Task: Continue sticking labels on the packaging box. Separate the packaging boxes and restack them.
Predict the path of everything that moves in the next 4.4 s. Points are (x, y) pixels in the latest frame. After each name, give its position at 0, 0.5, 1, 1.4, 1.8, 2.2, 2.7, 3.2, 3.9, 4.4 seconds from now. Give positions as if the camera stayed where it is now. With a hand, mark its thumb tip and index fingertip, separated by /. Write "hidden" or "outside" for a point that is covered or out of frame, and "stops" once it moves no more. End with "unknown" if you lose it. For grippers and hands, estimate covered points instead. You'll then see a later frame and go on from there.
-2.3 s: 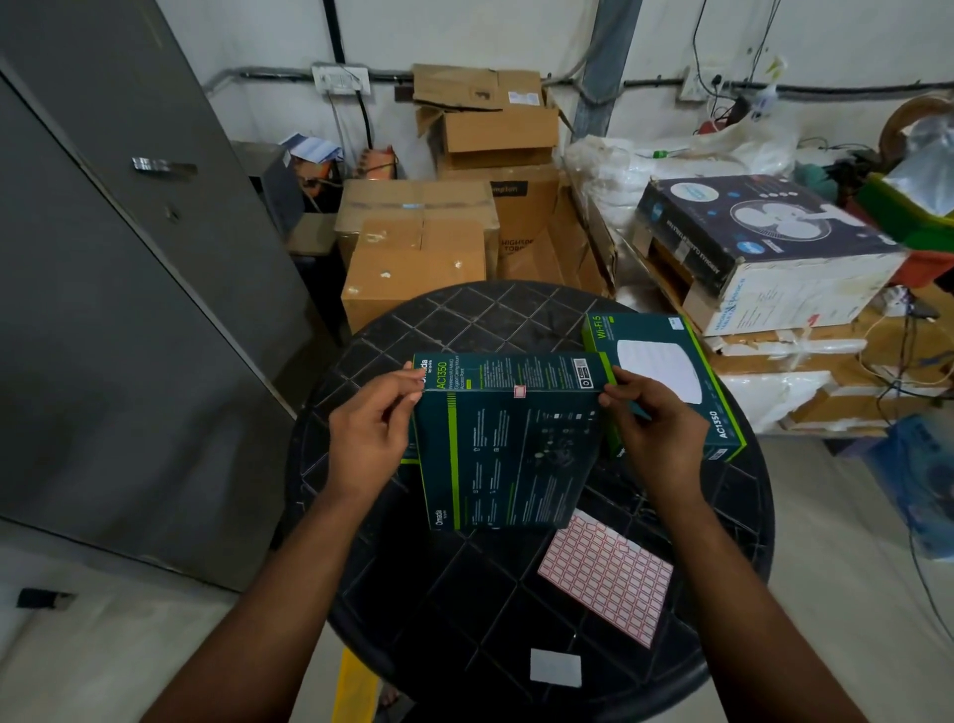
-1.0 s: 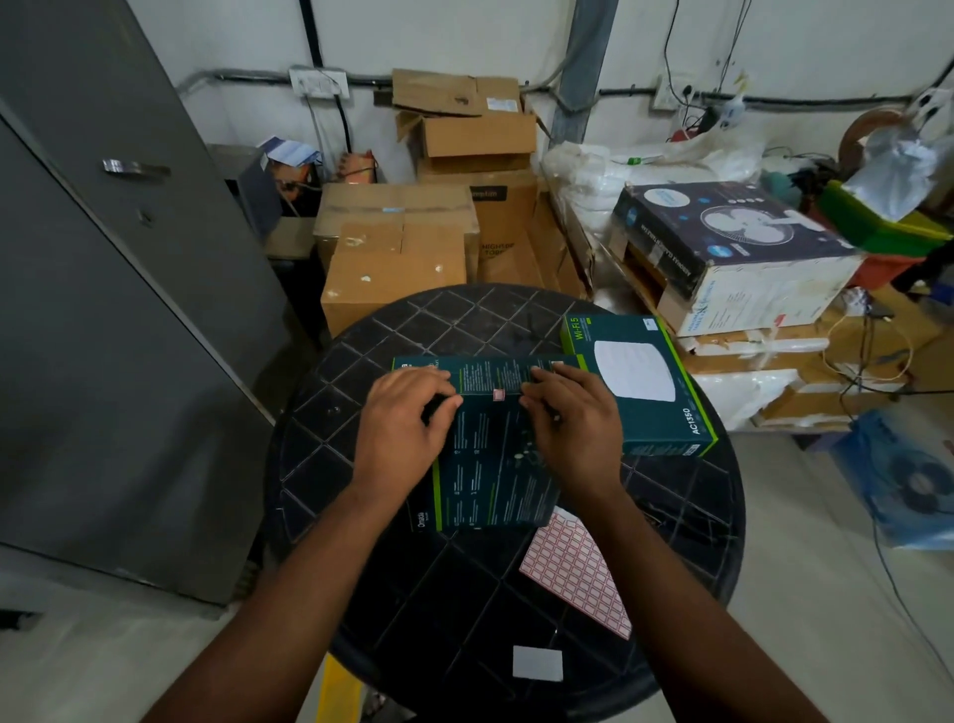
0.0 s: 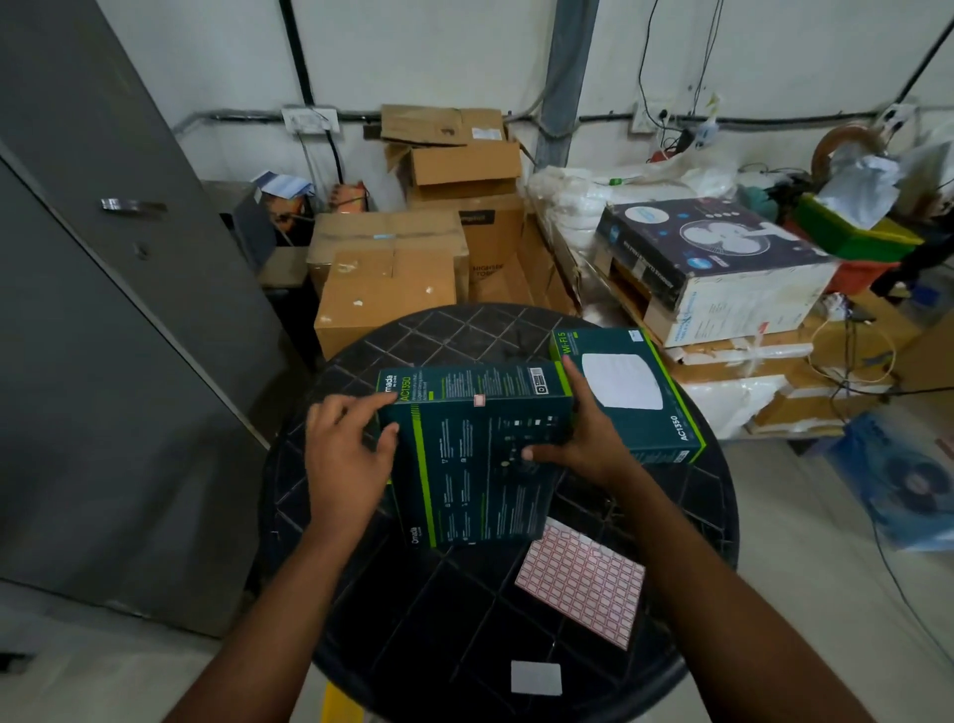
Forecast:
green Omada Wi-Fi access point box: (477, 452) (432, 426) (504, 411) (560, 384) (617, 365) (625, 372) stops
green Omada PoE switch box: hidden (438, 408) (438, 408) (438, 408) (438, 408) (438, 408) (503, 392) (442, 389) (408, 437) (418, 452)
left hand: (392, 429)/(390, 395) (339, 373)/(365, 389) (418, 449)/(431, 436) (506, 440)/(502, 413) (585, 399)/(568, 383) (602, 427)/(593, 387) (526, 480)/(532, 451) (396, 495)/(388, 451) (388, 461)/(379, 395) (420, 470)/(423, 397)
right hand: (526, 457)/(561, 362) (452, 471)/(485, 393) (597, 452)/(566, 419) (637, 436)/(642, 415) (683, 394)/(689, 385) (669, 423)/(675, 394) (588, 467)/(581, 455) (508, 471)/(541, 448) (506, 454)/(513, 390) (510, 469)/(518, 387)

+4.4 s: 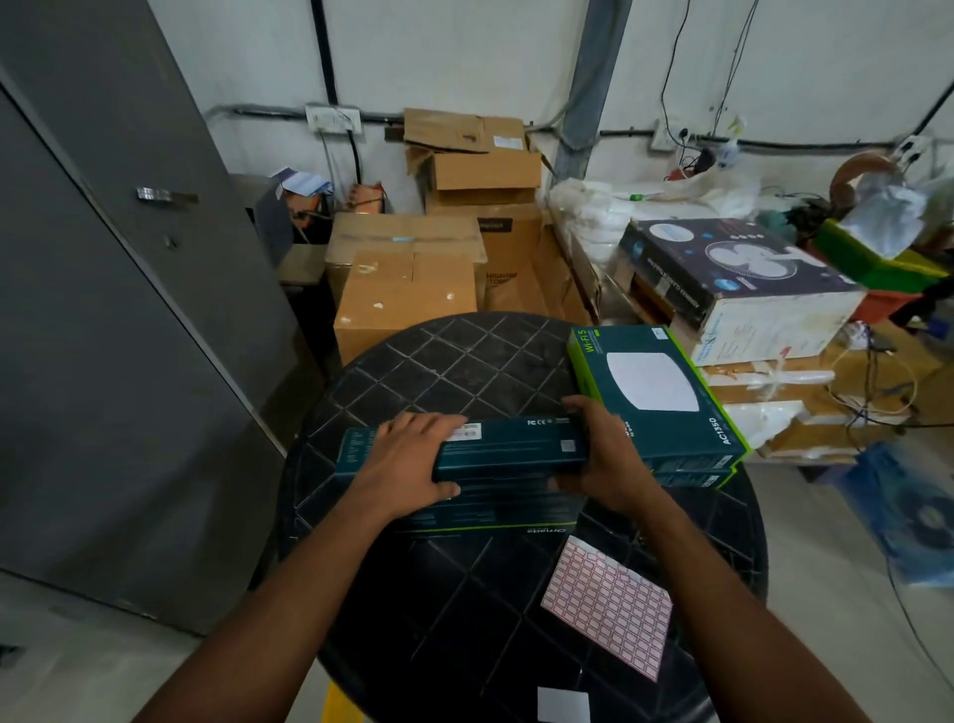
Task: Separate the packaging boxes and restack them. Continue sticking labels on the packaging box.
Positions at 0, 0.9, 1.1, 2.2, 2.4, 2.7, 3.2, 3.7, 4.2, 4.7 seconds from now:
green Omada PoE switch box: (477, 471) (507, 475) (505, 472) (524, 466) (525, 464) (523, 461) (501, 448) stops
sheet of red-bordered labels: (608, 605) (608, 605) (608, 605) (602, 601) (600, 603) (579, 579) (535, 497) (519, 505) (492, 485) (494, 483)
left hand: (459, 484)/(464, 409) (463, 457)/(470, 417) (480, 450)/(489, 411) (473, 461)/(481, 417) (486, 463)/(479, 418) (516, 457)/(514, 428) (501, 454)/(499, 450) (502, 459)/(503, 453) (495, 432)/(496, 435) (495, 430)/(497, 429)
right hand: (551, 489)/(562, 404) (525, 455)/(498, 402) (513, 447)/(495, 412) (610, 619)/(645, 573) (616, 605)/(639, 578) (610, 560)/(600, 552) (560, 447)/(548, 446) (540, 456)/(533, 463) (501, 443)/(506, 429) (510, 423)/(506, 424)

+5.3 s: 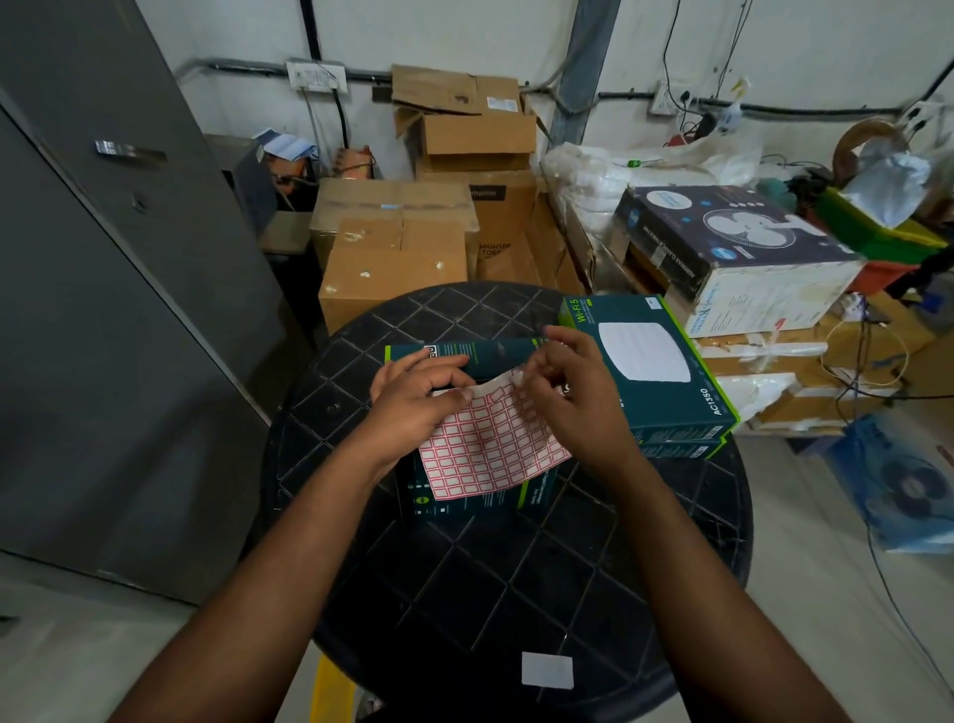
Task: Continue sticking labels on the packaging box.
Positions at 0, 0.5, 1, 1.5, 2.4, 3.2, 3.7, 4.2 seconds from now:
green Omada PoE switch box: (480, 417) (494, 417) (506, 408) (487, 424) (483, 433) stops
sheet of red-bordered labels: (489, 438) (551, 515) (594, 532) (589, 552) stops
small red-bordered label sticker: hidden hidden hidden (555, 383) (526, 369) (523, 365) (518, 377) (498, 387)
left hand: (469, 388)/(478, 390) (499, 420)/(484, 370) (498, 426)/(481, 365) (458, 407)/(464, 378) (471, 393)/(484, 385) (495, 452)/(478, 446) (484, 427)/(479, 398) (479, 398)/(483, 391)
right hand: (527, 373)/(524, 379) (602, 469)/(600, 472) (623, 505)/(620, 510) (563, 380)/(566, 400) (539, 365)/(533, 373) (537, 359)/(533, 369) (530, 373)/(527, 381) (517, 379)/(515, 387)

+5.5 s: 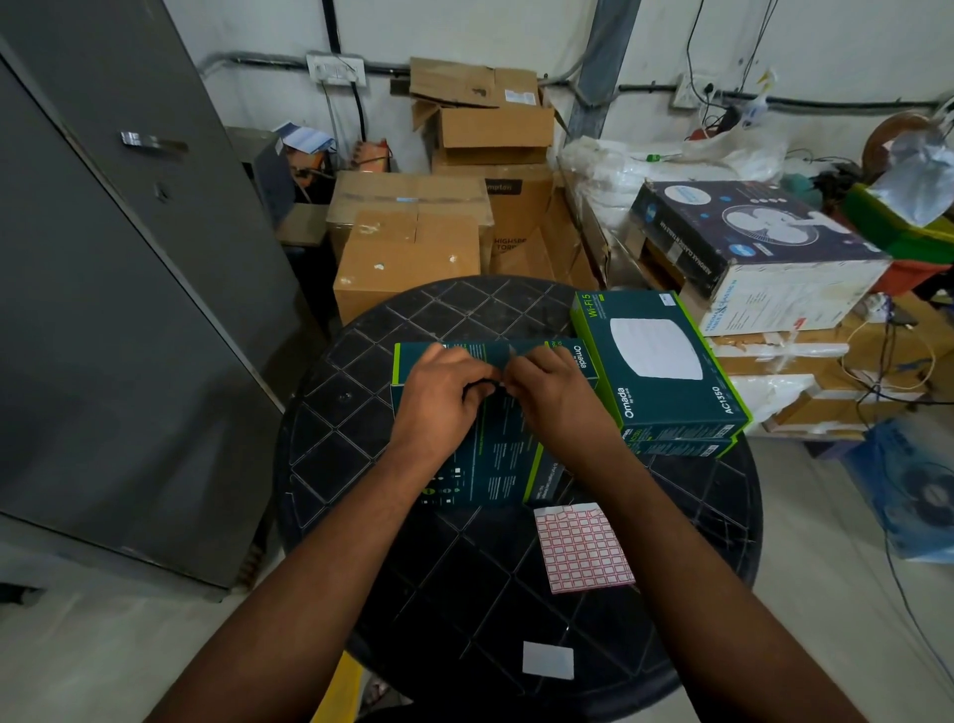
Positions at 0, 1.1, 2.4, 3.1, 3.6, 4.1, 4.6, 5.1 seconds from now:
left hand: (485, 384)/(496, 376) (483, 391)/(484, 381) (454, 388)/(448, 357) (410, 398)/(412, 375) (479, 401)/(478, 371) (465, 392)/(467, 375) (419, 394)/(422, 379) (511, 390)/(512, 372)
right hand: (517, 384)/(513, 382) (503, 388)/(509, 383) (556, 379)/(556, 375) (585, 381)/(583, 373) (525, 390)/(526, 368) (546, 391)/(549, 376) (590, 382)/(592, 372) (560, 388)/(564, 374)

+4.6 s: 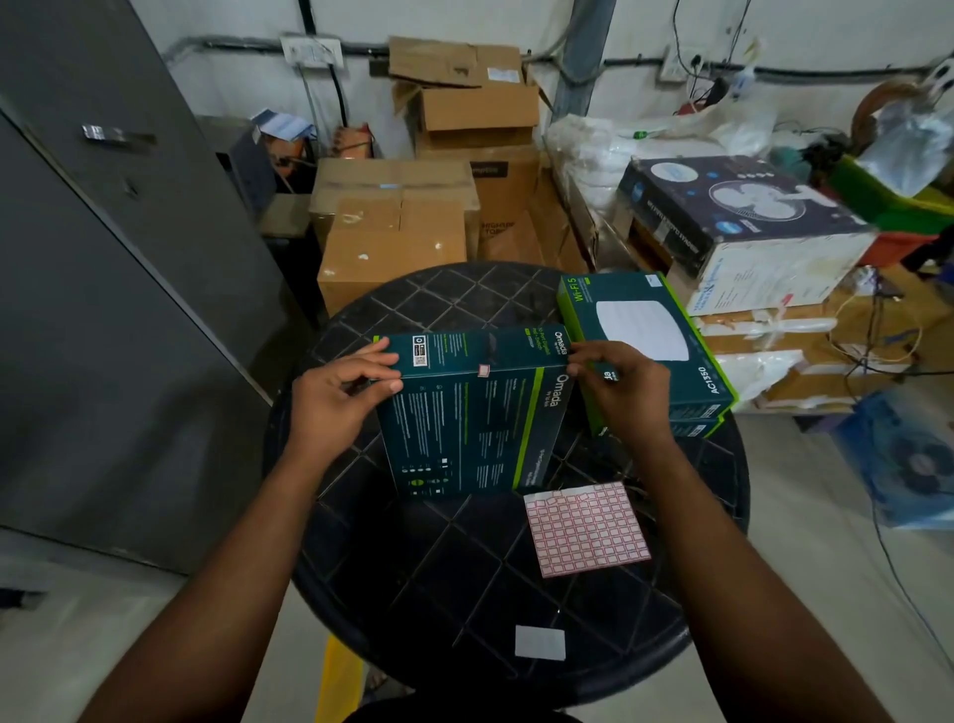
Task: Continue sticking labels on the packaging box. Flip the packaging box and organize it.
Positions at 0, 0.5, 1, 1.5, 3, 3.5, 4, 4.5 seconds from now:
green Omada PoE switch box: (473, 411) (475, 416) (488, 421) (485, 372) (458, 398) (468, 429) (472, 417) (490, 411)
small red-bordered label sticker: (483, 370) (464, 361) (445, 353) (425, 345) hidden hidden hidden hidden
left hand: (398, 389)/(400, 373) (491, 381)/(491, 363) (506, 389)/(484, 378) (454, 369)/(444, 291) (446, 416)/(434, 306) (425, 410)/(401, 368) (454, 413)/(469, 353) (445, 416)/(467, 356)
right hand: (571, 370)/(573, 360) (541, 377)/(544, 363) (544, 383)/(550, 366) (546, 457)/(582, 360) (520, 406)/(539, 318) (518, 412)/(507, 350) (508, 402)/(502, 352) (580, 535)/(636, 523)

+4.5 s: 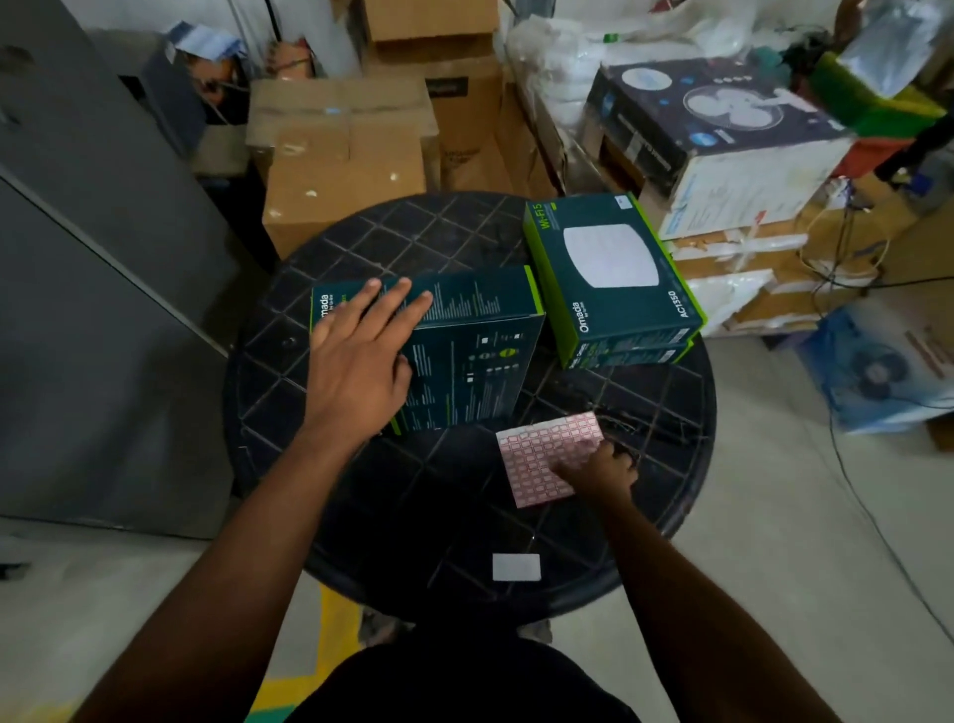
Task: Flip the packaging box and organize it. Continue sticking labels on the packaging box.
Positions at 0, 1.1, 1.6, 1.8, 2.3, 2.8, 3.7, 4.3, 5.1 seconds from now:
green Omada PoE switch box: (435, 347) (346, 360) (304, 370) stops
sheet of red-bordered labels: (552, 458) (513, 366) (448, 383) (448, 357) (445, 325) (444, 322) (443, 310) (437, 316) (435, 310)
left hand: (400, 358)/(418, 290) (411, 308)/(423, 290) (400, 315)/(412, 306) (398, 327)/(414, 311) (404, 323)/(413, 301) (402, 328)/(414, 310) (396, 301)/(411, 300) (383, 293)/(406, 302) (389, 275)/(407, 291)
right hand: (552, 465)/(606, 449) (539, 291)/(565, 245) (466, 304)/(471, 289) (486, 279)/(491, 269) (419, 317)/(439, 289) (419, 323)/(426, 303) (416, 303)/(424, 301) (420, 304)/(405, 286) (412, 287)/(410, 286)

